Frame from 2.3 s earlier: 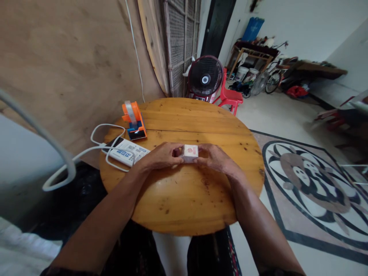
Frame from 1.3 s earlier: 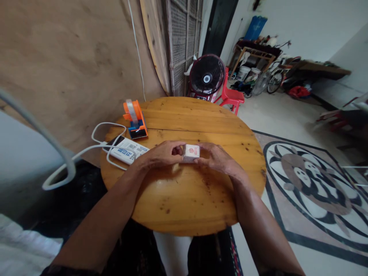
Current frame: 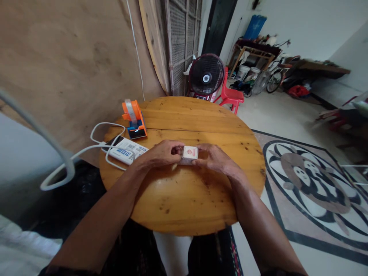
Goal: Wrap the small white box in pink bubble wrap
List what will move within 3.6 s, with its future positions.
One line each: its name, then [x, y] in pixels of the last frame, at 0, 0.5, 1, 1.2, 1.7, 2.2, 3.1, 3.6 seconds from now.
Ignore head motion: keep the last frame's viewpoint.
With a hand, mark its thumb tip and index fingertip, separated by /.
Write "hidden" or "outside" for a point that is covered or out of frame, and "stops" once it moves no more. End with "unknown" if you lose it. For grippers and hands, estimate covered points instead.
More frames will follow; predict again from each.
left hand: [179, 158]/[184, 156] [180, 157]/[184, 155] [183, 160]/[187, 154] [183, 158]/[185, 155] [182, 159]/[183, 157] [181, 160]/[184, 157] [192, 158]/[189, 152] [191, 164]/[191, 149]
right hand: [194, 161]/[191, 154] [193, 161]/[190, 151] [195, 160]/[192, 145] [195, 159]/[192, 147] [195, 153]/[194, 143] [196, 147]/[194, 148] [195, 147]/[194, 150] [198, 142]/[199, 145]

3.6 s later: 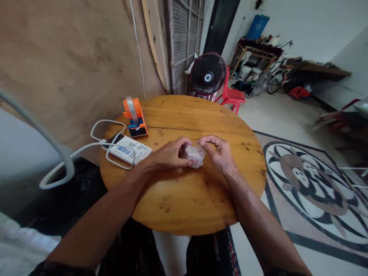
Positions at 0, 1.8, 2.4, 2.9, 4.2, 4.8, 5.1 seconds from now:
small white box with red logo: [193, 156] [191, 163] stops
left hand: [192, 163]/[192, 148] [197, 173]/[202, 139] [193, 148]/[194, 139] [193, 150]/[195, 146] [192, 153]/[192, 139] [189, 145]/[186, 147] [190, 145]/[182, 146]
right hand: [200, 141]/[200, 145] [221, 128]/[220, 133] [211, 122]/[211, 123] [203, 123]/[204, 125] [206, 139]/[207, 144] [200, 134]/[201, 137] [198, 136]/[197, 135]

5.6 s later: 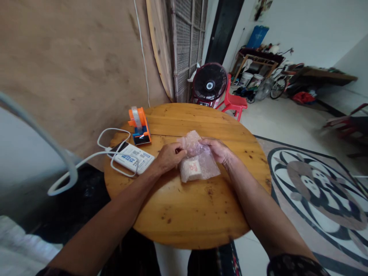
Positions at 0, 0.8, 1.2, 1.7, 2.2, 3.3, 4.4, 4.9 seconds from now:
left hand: [187, 152]/[184, 156] [173, 142]/[173, 133] [177, 142]/[179, 141] [183, 146]/[186, 145] [185, 148]/[187, 143] [179, 154]/[187, 152] [181, 165]/[196, 146] [187, 173]/[198, 148]
right hand: [199, 143]/[199, 143] [214, 146]/[215, 147] [215, 146]/[215, 149] [216, 144]/[215, 148] [215, 144]/[214, 148] [212, 141]/[214, 146] [214, 140]/[215, 142] [214, 138]/[215, 138]

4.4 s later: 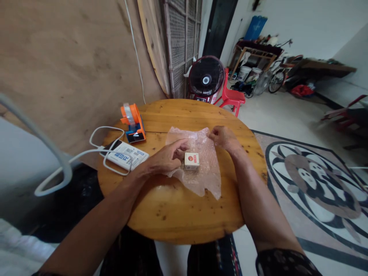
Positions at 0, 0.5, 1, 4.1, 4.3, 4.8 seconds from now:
small white box with red logo: [191, 161] [192, 161] [192, 161] [190, 159] [196, 149] [223, 144]
pink bubble wrap sheet: [193, 161] [192, 161] [192, 163] [192, 168] [190, 165] [185, 159]
left hand: [175, 162]/[191, 142] [181, 170]/[193, 144] [182, 170]/[197, 151] [189, 170]/[200, 145] unknown
right hand: [210, 135]/[211, 138] [210, 134]/[210, 134] [206, 132]/[207, 132] [194, 163]/[182, 155] [199, 151]/[195, 146] [221, 140]/[220, 132]

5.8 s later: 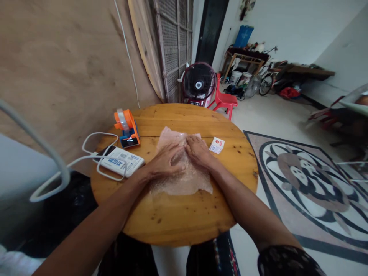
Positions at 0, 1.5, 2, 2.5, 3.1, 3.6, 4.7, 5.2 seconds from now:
left hand: [183, 168]/[184, 148] [188, 168]/[181, 151] [186, 164]/[179, 153] [186, 163]/[179, 154] [185, 166]/[178, 155] [185, 169]/[178, 155] [183, 171]/[174, 152] [181, 169]/[175, 153]

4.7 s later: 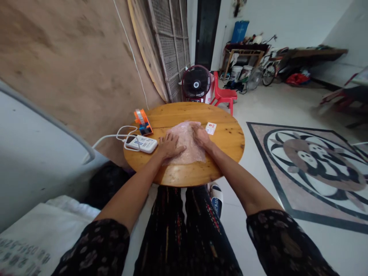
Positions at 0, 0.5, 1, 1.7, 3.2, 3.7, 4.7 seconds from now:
left hand: [185, 147]/[178, 137] [184, 147]/[179, 138] [185, 147]/[179, 138] [180, 143]/[177, 140] [186, 147]/[186, 142] [185, 145]/[184, 142] [187, 147]/[191, 137]

